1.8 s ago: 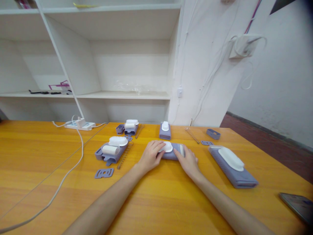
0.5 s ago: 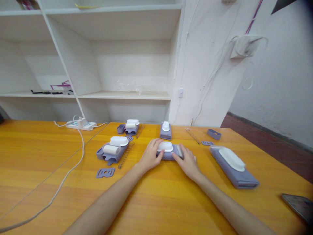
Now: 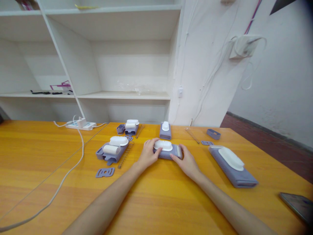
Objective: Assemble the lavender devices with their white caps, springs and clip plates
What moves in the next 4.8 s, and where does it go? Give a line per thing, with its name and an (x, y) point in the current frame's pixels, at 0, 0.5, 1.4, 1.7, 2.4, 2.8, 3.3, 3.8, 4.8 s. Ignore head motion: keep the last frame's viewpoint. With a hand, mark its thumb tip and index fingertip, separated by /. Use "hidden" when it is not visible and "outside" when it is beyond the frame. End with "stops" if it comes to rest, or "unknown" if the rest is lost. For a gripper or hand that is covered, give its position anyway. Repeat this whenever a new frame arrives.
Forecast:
lavender device body with white cap: (167, 150) (168, 151) (166, 151) (165, 150) (165, 150) (163, 153) (154, 144) (150, 140) (148, 141)
metal coil spring: (193, 136) (193, 136) (193, 136) (193, 136) (193, 136) (193, 136) (190, 135) (173, 149) (187, 143)
left hand: (161, 148)/(160, 140) (159, 147)/(161, 141) (160, 146)/(159, 141) (168, 156)/(159, 138) (170, 157)/(160, 139) (167, 156)/(165, 141) (146, 144)/(151, 137) (151, 142)/(153, 136) (178, 165)/(169, 156)
right hand: (173, 154)/(178, 145) (174, 155)/(178, 145) (168, 164)/(173, 146) (166, 166)/(171, 149) (161, 166)/(170, 155) (180, 150)/(179, 148) (188, 141)/(194, 139) (174, 156)/(172, 150) (188, 139)/(184, 141)

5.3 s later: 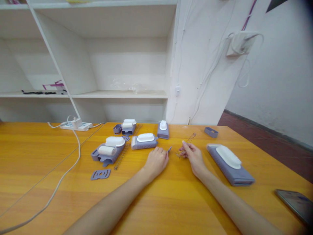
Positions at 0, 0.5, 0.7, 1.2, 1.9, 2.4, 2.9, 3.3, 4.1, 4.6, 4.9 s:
metal coil spring: (187, 144) (190, 146) (190, 152) (186, 155) (185, 154) (182, 160) (180, 156) (180, 157) (182, 154) stops
left hand: (168, 154)/(166, 156) (167, 153)/(169, 151) (166, 152)/(169, 150) (168, 155)/(169, 149) (167, 153)/(167, 149) (167, 154)/(167, 148) (168, 153)/(169, 148) (168, 152)/(167, 148) (169, 154)/(167, 145) stops
right hand: (184, 143)/(183, 147) (182, 144)/(183, 148) (178, 146)/(180, 153) (174, 152)/(175, 147) (171, 152)/(173, 152) (169, 157)/(168, 151) (169, 156)/(168, 153) (169, 157)/(168, 151) (170, 154)/(169, 151) (170, 154)/(169, 151) (169, 156)/(168, 149)

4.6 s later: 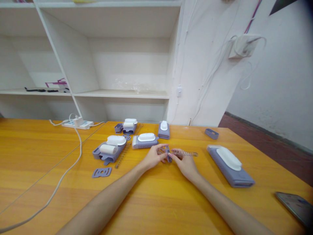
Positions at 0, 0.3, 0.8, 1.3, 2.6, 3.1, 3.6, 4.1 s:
metal coil spring: (183, 153) (182, 154) (179, 154) (169, 146) (172, 144) (170, 147) (170, 146) (172, 143)

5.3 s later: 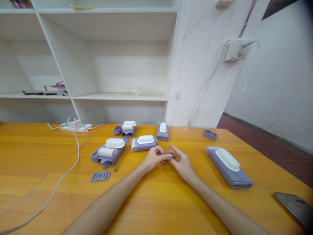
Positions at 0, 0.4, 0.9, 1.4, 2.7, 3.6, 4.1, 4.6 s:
metal coil spring: (167, 151) (164, 141) (164, 143) (164, 143) hidden (187, 143) (184, 149) (179, 154)
lavender clip plate: (172, 155) (168, 156) (168, 156) (168, 155) hidden (200, 138) (199, 151) (194, 155)
lavender end cap: (210, 135) (210, 135) (207, 132) (207, 133) (170, 155) (164, 154) (161, 151) (160, 151)
left hand: (170, 156)/(163, 154) (167, 151)/(163, 152) (168, 151)/(164, 152) (167, 151)/(163, 152) (171, 158)/(167, 147) (163, 147)/(163, 146) (161, 144)/(161, 144) (158, 143)/(161, 143)
right hand: (169, 156)/(169, 145) (182, 142)/(180, 137) (202, 135)/(203, 135) (202, 137)/(202, 137) unknown

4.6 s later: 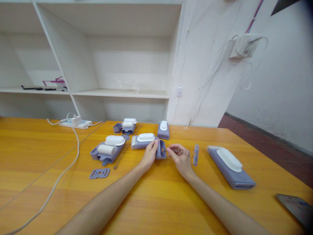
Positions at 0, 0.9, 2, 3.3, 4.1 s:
metal coil spring: (180, 153) (179, 152) (178, 154) (177, 139) (172, 143)
lavender clip plate: (196, 155) (192, 153) (192, 159) (167, 135) (161, 141)
lavender end cap: (161, 149) (162, 151) (162, 150) (189, 146) (186, 147)
left hand: (158, 141)/(162, 141) (162, 144)/(165, 142) (161, 143)/(163, 143) (160, 146)/(156, 135) (160, 148)/(150, 138)
right hand: (168, 148)/(170, 148) (167, 149)/(167, 149) (167, 150)/(169, 142) (192, 140)/(193, 139) (190, 140)/(186, 141)

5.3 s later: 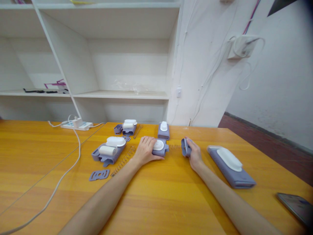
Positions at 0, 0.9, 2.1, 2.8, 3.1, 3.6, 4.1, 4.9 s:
lavender device body with white cap: (154, 148) (157, 148) (158, 151) (160, 153) (161, 153) (162, 151) (169, 149) (165, 153)
lavender end cap: hidden (176, 151) (176, 152) (176, 152) (176, 153) (176, 152) (183, 148) (187, 158)
left hand: (164, 159)/(158, 142) (166, 160)/(161, 144) (168, 162)/(163, 147) (170, 165)/(165, 151) (172, 166)/(166, 151) (171, 164)/(167, 147) (166, 161)/(166, 141) (161, 148)/(161, 146)

